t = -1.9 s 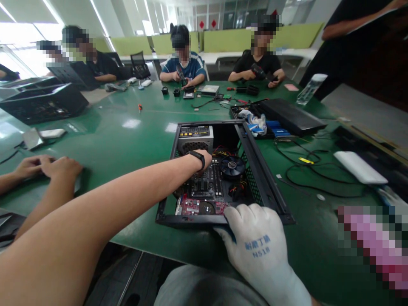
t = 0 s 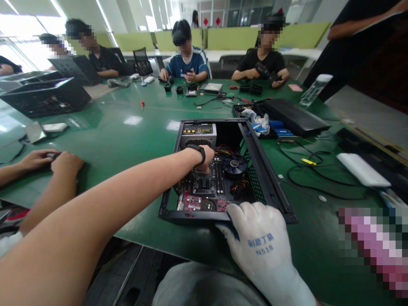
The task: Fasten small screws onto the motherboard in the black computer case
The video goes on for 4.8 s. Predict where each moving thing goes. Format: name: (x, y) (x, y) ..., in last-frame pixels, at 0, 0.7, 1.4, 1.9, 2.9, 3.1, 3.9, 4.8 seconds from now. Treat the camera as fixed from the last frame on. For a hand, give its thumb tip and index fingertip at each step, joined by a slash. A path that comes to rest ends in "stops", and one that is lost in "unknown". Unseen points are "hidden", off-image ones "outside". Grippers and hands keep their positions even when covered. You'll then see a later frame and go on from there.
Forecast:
black computer case: (222, 174) (212, 121) (210, 125) (217, 168) (219, 175) stops
small square CPU chip: hidden (188, 138) (177, 130) hidden hidden hidden hidden hidden
left hand: (205, 175)/(205, 165) (188, 151)/(188, 144) (178, 138)/(176, 134) (204, 167)/(201, 157) (197, 176)/(201, 163) stops
right hand: (225, 225)/(231, 217) (210, 133)/(217, 127) (208, 141)/(216, 134) (219, 214)/(225, 208) (222, 223)/(225, 219) stops

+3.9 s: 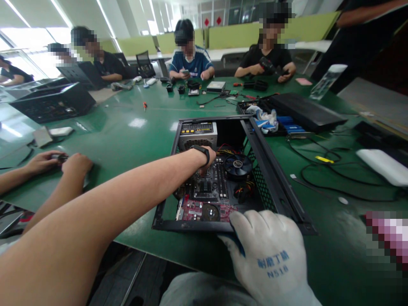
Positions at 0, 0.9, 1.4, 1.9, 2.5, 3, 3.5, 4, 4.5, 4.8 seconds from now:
black computer case: (224, 176) (225, 175) (221, 165) (220, 119) (220, 124) (225, 166) (227, 174) stops
small square CPU chip: hidden hidden (215, 148) (199, 130) (191, 126) hidden hidden hidden hidden hidden
left hand: (201, 178)/(206, 164) (201, 178)/(205, 166) (213, 154)/(210, 147) (197, 139)/(193, 132) (191, 134)/(185, 128) (205, 168)/(204, 157) (201, 177)/(204, 165) stops
right hand: (229, 232)/(233, 224) (229, 231)/(234, 224) (226, 207)/(234, 202) (218, 131)/(227, 124) (216, 142)/(225, 133) (228, 214)/(237, 207) (232, 230)/(238, 224) stops

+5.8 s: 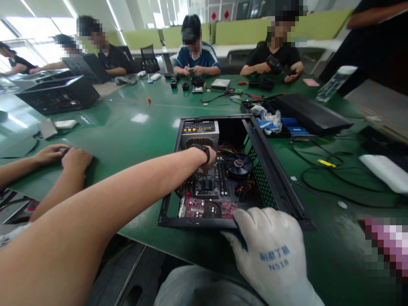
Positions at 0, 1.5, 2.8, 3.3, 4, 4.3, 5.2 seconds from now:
black computer case: (227, 174) (215, 110) (225, 175) (224, 175) (223, 176) (223, 177) (223, 173)
left hand: (203, 176)/(207, 165) (185, 151)/(183, 147) (200, 174)/(204, 161) stops
right hand: (231, 227)/(238, 223) (218, 121)/(222, 113) (227, 230)/(233, 222) (225, 230)/(232, 222) (225, 229)/(234, 222) (223, 229)/(233, 220) (226, 231)/(233, 223)

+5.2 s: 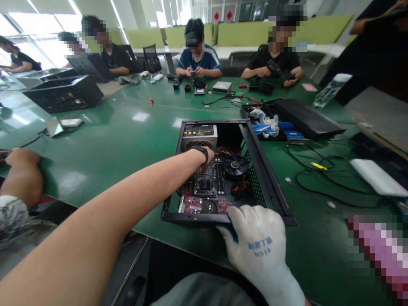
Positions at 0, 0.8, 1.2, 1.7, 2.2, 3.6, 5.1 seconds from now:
black computer case: (223, 173) (223, 176) (223, 176) (223, 174) (223, 172) (218, 146) (222, 166)
left hand: (201, 175)/(205, 162) (200, 176)/(206, 165) (206, 177)/(208, 165) (200, 175)/(205, 165) (201, 175)/(206, 164) (213, 133)/(211, 127) (207, 167)/(207, 158)
right hand: (224, 224)/(231, 218) (223, 223)/(232, 216) (222, 222)/(231, 216) (225, 224)/(232, 216) (224, 223)/(231, 216) (216, 169)/(225, 162) (219, 210)/(229, 206)

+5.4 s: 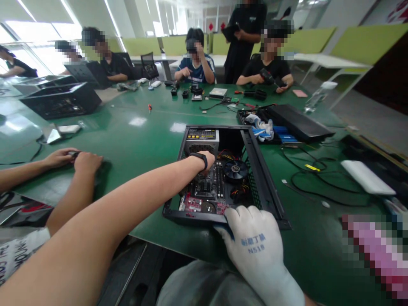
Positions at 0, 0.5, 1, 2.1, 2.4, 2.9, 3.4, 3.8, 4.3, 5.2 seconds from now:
black computer case: (224, 177) (224, 178) (224, 180) (223, 178) (223, 177) (222, 176) (222, 176) (222, 175) (219, 127) (221, 139)
small square CPU chip: hidden hidden hidden hidden hidden hidden hidden hidden (213, 144) (201, 137)
left hand: (205, 177)/(206, 167) (203, 179)/(207, 166) (203, 178)/(206, 168) (203, 179)/(205, 166) (202, 179)/(206, 166) (203, 179)/(207, 166) (203, 179)/(206, 166) (217, 167)/(214, 162) (213, 153)/(211, 144) (202, 143)/(198, 137)
right hand: (222, 226)/(229, 220) (222, 225)/(230, 223) (221, 225)/(229, 221) (220, 225)/(229, 223) (220, 225)/(229, 221) (219, 224)/(229, 220) (220, 224)/(229, 220) (221, 219)/(229, 214) (218, 144)/(226, 137) (216, 159)/(225, 153)

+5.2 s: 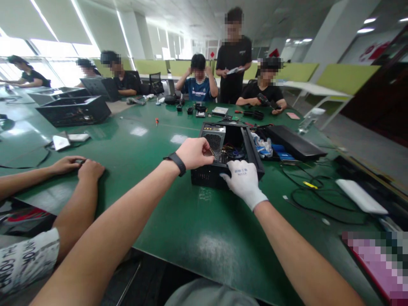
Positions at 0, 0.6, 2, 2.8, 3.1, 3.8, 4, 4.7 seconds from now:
black computer case: (228, 156) (232, 188) (231, 188) (230, 187) (229, 186) (224, 140) (224, 141) (230, 184)
small square CPU chip: (211, 153) hidden hidden hidden (225, 170) (214, 164) (206, 163) hidden
left hand: (212, 158)/(208, 153) (211, 187)/(212, 176) (209, 189)/(210, 178) (214, 189)/(212, 180) (225, 175)/(221, 170) (215, 171)/(210, 165) (207, 170)/(202, 164) (214, 182)/(213, 172)
right hand: (222, 173)/(230, 168) (235, 235)/(241, 229) (233, 234)/(240, 230) (233, 236)/(240, 230) (233, 228)/(240, 224) (224, 150)/(229, 144) (224, 150)/(228, 143) (231, 222)/(239, 215)

